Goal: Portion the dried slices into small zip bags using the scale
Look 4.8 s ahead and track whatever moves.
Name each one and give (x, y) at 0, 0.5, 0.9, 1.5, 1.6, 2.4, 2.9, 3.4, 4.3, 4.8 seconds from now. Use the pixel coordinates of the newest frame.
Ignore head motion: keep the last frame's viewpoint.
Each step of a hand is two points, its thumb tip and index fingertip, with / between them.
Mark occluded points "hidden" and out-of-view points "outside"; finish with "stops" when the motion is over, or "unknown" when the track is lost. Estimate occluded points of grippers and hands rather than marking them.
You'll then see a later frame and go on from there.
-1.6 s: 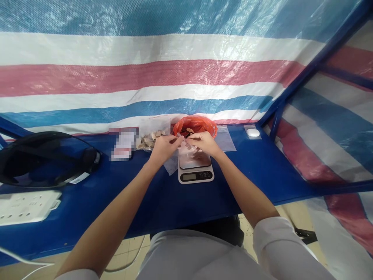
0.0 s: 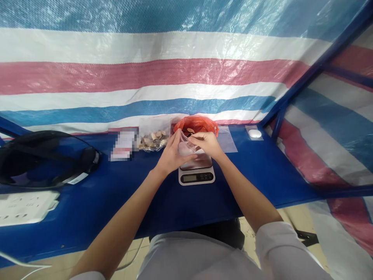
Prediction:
small clear zip bag: (186, 151) (185, 148) (186, 149) (185, 150) (185, 149) (181, 140) (178, 138) (180, 138) (183, 142) (180, 144)
left hand: (196, 157)/(182, 128) (191, 149)/(182, 130) (194, 151)/(183, 128) (194, 153)/(181, 130) (195, 150)/(183, 130) (188, 137)/(184, 127) (184, 136)/(180, 125) (186, 135)/(181, 124) (194, 138)/(191, 128) (191, 138)/(187, 131)
right hand: (187, 139)/(187, 141) (191, 135)/(190, 136) (184, 145)/(185, 149) (184, 142)/(183, 143) (183, 143)/(182, 144) (191, 129)/(191, 135) (188, 131)/(188, 134) (189, 135)/(187, 136) (189, 129)/(185, 133) (186, 132)/(182, 135)

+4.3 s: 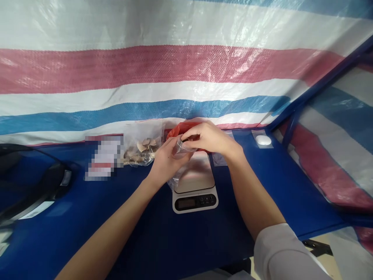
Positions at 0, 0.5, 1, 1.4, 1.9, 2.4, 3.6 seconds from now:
left hand: (193, 152)/(188, 139) (189, 152)/(183, 142) (188, 151)/(182, 138) (187, 151)/(180, 135) (183, 149)/(178, 133) (184, 149)/(179, 133) (182, 148)/(175, 133)

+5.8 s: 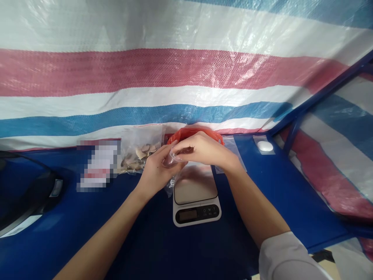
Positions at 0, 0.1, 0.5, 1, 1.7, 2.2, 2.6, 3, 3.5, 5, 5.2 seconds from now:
small clear zip bag: (172, 166) (172, 166) (169, 160) (166, 159) (169, 159) (173, 164) (172, 166) (179, 166) (193, 172) (197, 166) (197, 166)
pale dried slice: hidden hidden hidden hidden (185, 142) (179, 150) hidden hidden hidden hidden hidden
left hand: (186, 161)/(184, 149) (186, 161)/(183, 148) (179, 154)/(172, 138) (174, 152)/(167, 137) (177, 154)/(170, 139) (186, 162)/(184, 147) (185, 162)/(181, 141) (191, 164)/(190, 149) (192, 178)/(191, 157) (166, 193)/(166, 175) (166, 193)/(166, 175)

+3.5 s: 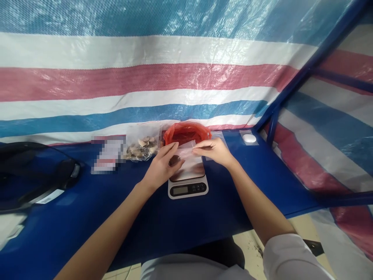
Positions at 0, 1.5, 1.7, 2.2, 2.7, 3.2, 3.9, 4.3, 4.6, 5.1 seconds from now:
small clear zip bag: (184, 156) (189, 156) (189, 156) (189, 156) (189, 158) (189, 161) (186, 160) stops
left hand: (182, 160)/(181, 143) (163, 176)/(163, 164) (163, 176)/(163, 163) (163, 176)/(163, 164) (170, 168)/(172, 156) (177, 167)/(180, 156) (192, 149)/(194, 145) (183, 144)/(181, 145) (183, 141)/(181, 145) (178, 142)/(179, 145)
right hand: (193, 152)/(192, 151) (213, 162)/(210, 154) (213, 162)/(210, 154) (213, 162)/(210, 154) (210, 152)/(207, 147) (204, 160)/(204, 155) (197, 150)/(194, 149) (201, 139)/(200, 134) (194, 140)/(194, 139) (195, 140)/(195, 140)

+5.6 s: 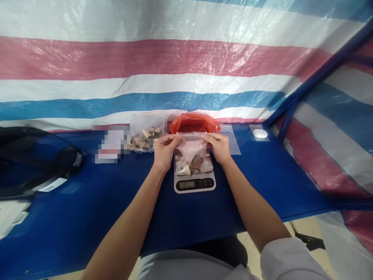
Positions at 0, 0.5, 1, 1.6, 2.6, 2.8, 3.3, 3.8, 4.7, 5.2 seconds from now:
small clear zip bag: (191, 155) (192, 156) (193, 155) (193, 158) (193, 160) (193, 159) (193, 161) (193, 162) (193, 160) (194, 159)
left hand: (182, 136)/(182, 139) (182, 138)/(181, 142) (185, 139)/(184, 142) (186, 141)/(185, 144) (189, 142)/(187, 144) (187, 142)/(187, 142) (189, 142)/(186, 144) (192, 144)/(189, 144) (187, 141)/(185, 142) (187, 139)/(187, 143)
right hand: (203, 135)/(202, 137) (201, 135)/(200, 140) (201, 135)/(200, 138) (200, 137)/(200, 141) (198, 141)/(197, 141) (200, 140)/(198, 141) (198, 142)/(196, 144) (198, 144)/(196, 148) (199, 139)/(199, 141) (199, 139)/(198, 139)

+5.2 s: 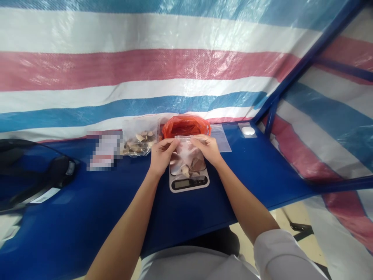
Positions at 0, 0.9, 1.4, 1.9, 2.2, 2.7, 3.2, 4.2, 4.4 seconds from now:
small clear zip bag: (187, 159) (144, 126) (136, 130) stops
left hand: (179, 141)/(180, 144) (135, 135)/(136, 127) (131, 136)/(133, 130) (132, 136)/(135, 129) (133, 135)/(135, 128) (159, 159)/(162, 151) (164, 168)/(164, 157) stops
right hand: (191, 140)/(190, 140) (147, 122)/(146, 121) (138, 124)/(134, 120) (141, 140)/(137, 135) (145, 140)/(141, 136) (203, 152)/(198, 147) (211, 160)/(205, 152) stops

